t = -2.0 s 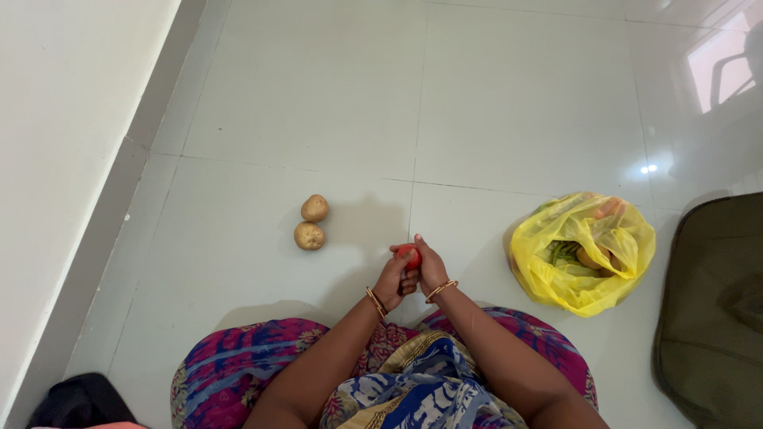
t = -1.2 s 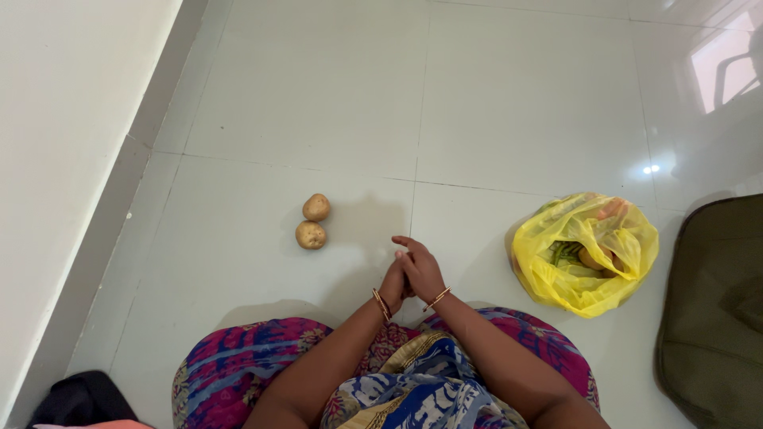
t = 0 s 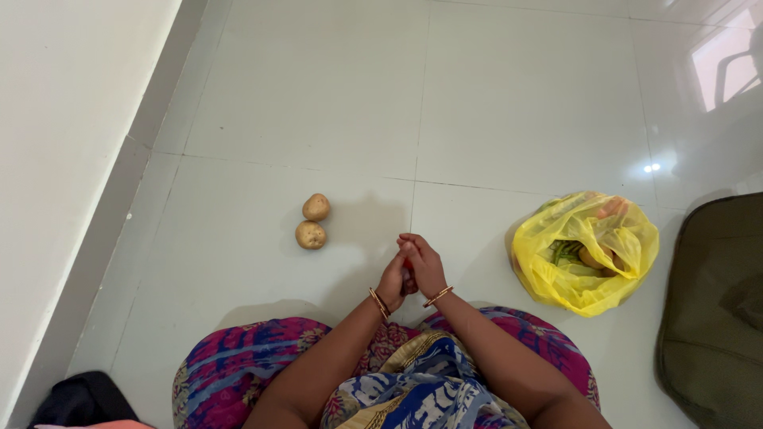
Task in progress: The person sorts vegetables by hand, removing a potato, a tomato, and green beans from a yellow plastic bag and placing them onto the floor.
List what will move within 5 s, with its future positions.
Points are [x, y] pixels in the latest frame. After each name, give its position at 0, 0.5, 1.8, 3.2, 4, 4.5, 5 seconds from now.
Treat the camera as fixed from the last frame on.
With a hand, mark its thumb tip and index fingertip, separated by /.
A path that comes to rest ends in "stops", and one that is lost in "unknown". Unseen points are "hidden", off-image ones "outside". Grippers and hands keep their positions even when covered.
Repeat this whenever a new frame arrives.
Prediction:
red tomato: [408, 263] [414, 267] [416, 260] [415, 225] [367, 171] [369, 177] [369, 177]
left hand: [403, 245]/[416, 264] [416, 252]/[422, 266] [414, 252]/[419, 256] [408, 250]/[425, 259] [445, 281]/[440, 280] [442, 283]/[439, 284] [443, 286]/[440, 289]
right hand: [409, 243]/[402, 237] [417, 236]/[402, 240] [420, 235]/[403, 243] [406, 234]/[417, 210] [361, 180]/[367, 158] [471, 250]/[473, 238] [556, 266]/[565, 254]

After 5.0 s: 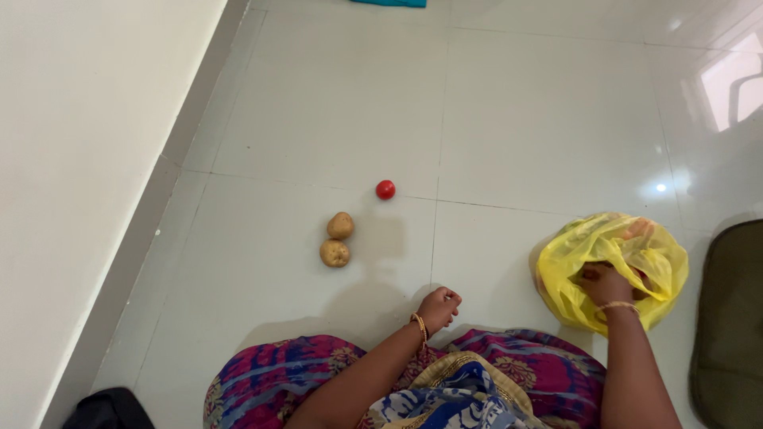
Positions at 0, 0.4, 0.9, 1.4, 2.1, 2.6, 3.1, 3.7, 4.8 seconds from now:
yellowish green bean pod: hidden hidden hidden hidden [434, 267] [411, 249] [418, 230] [427, 232] [426, 241]
green bean pod: hidden hidden hidden hidden [446, 279] [456, 247] [455, 248] [459, 228] [434, 243]
left hand: [459, 298]/[456, 301] [459, 299]/[455, 302] [458, 297]/[454, 300] [457, 287]/[465, 299] [447, 278]/[456, 274] [419, 263]/[423, 253] [420, 254]/[422, 248] [427, 257]/[431, 253] [432, 263]/[440, 262]
right hand: [572, 277]/[580, 266] [558, 263]/[572, 245] [589, 261]/[598, 262] [562, 280]/[557, 273] [462, 302]/[459, 297] [473, 257]/[467, 248] [478, 244]/[476, 244] [469, 244]/[469, 244] [439, 264]/[438, 260]

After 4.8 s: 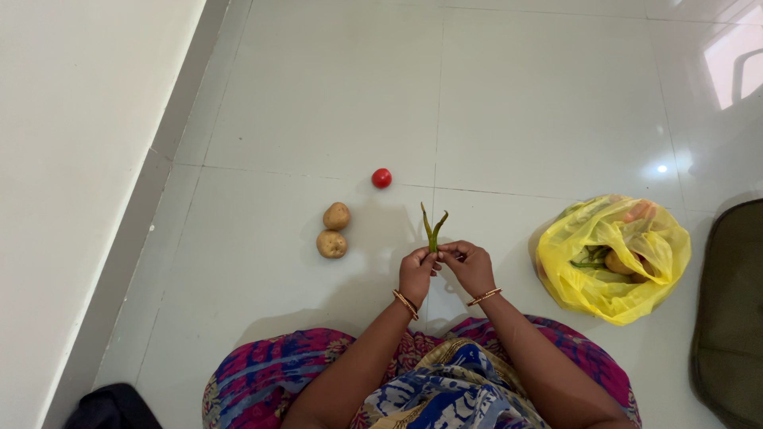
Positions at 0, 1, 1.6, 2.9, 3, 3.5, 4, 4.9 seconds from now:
yellowish green bean pod: [428, 230] [451, 256] [451, 240] [439, 240] [437, 239] [453, 245] [438, 239] [450, 242]
green bean pod: [436, 231] [455, 256] [457, 243] [450, 248] [446, 251] [455, 252] [448, 250] [451, 246]
left hand: [435, 252]/[443, 251] [447, 266]/[453, 278] [443, 264]/[451, 275] [437, 262]/[444, 273] [435, 259]/[443, 272] [442, 261]/[446, 276] [434, 257]/[442, 270] [438, 263]/[444, 272]
right hand: [442, 253]/[441, 249] [454, 243]/[453, 246] [438, 254]/[440, 262] [472, 228]/[463, 231] [455, 237]/[446, 241] [447, 247]/[447, 250] [456, 240]/[453, 234] [436, 259]/[437, 261]

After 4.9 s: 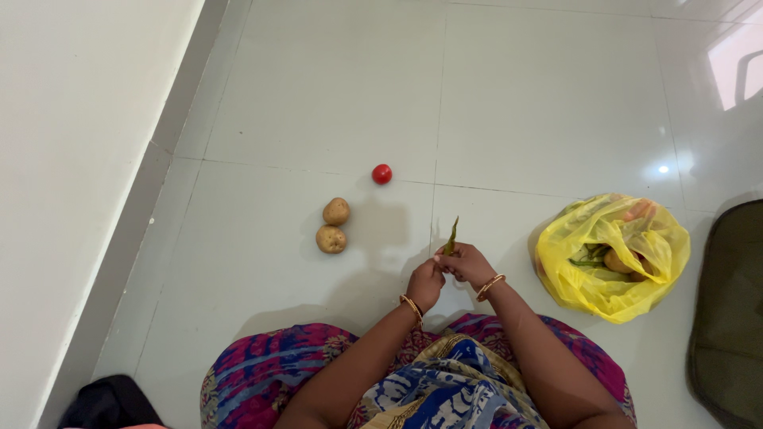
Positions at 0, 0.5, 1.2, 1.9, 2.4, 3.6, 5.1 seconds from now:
right hand: [437, 257]/[437, 259] [459, 238]/[454, 234] [455, 243]/[451, 240] [439, 254]/[442, 262] [442, 250]/[445, 261] [442, 253]/[444, 259] [444, 245]/[448, 254]

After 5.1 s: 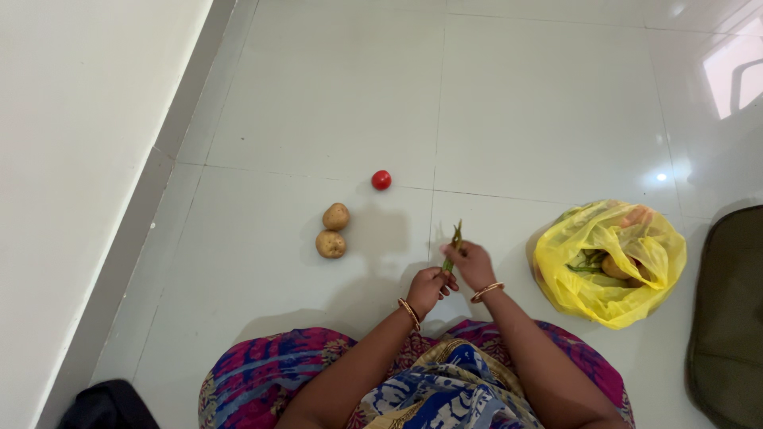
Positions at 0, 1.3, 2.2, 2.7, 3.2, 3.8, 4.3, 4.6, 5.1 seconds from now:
right hand: [443, 247]/[448, 256] [442, 252]/[444, 255] [434, 259]/[435, 266] [471, 228]/[466, 235] [458, 236]/[459, 245] [448, 247]/[449, 253] [435, 258]/[436, 261] [458, 239]/[457, 244] [437, 258]/[437, 264]

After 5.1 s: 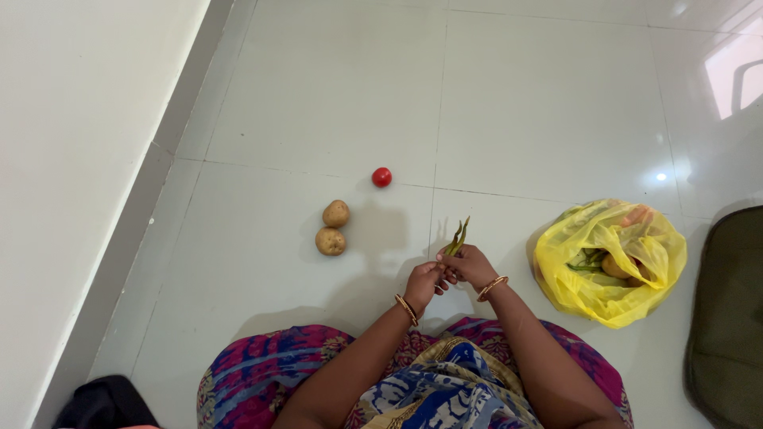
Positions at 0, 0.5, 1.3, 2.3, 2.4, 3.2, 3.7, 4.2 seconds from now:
right hand: [439, 256]/[439, 263] [468, 228]/[468, 233] [465, 231]/[465, 237] [448, 245]/[446, 249] [448, 245]/[446, 248] [444, 251]/[445, 256] [448, 246]/[450, 249] [438, 256]/[439, 255]

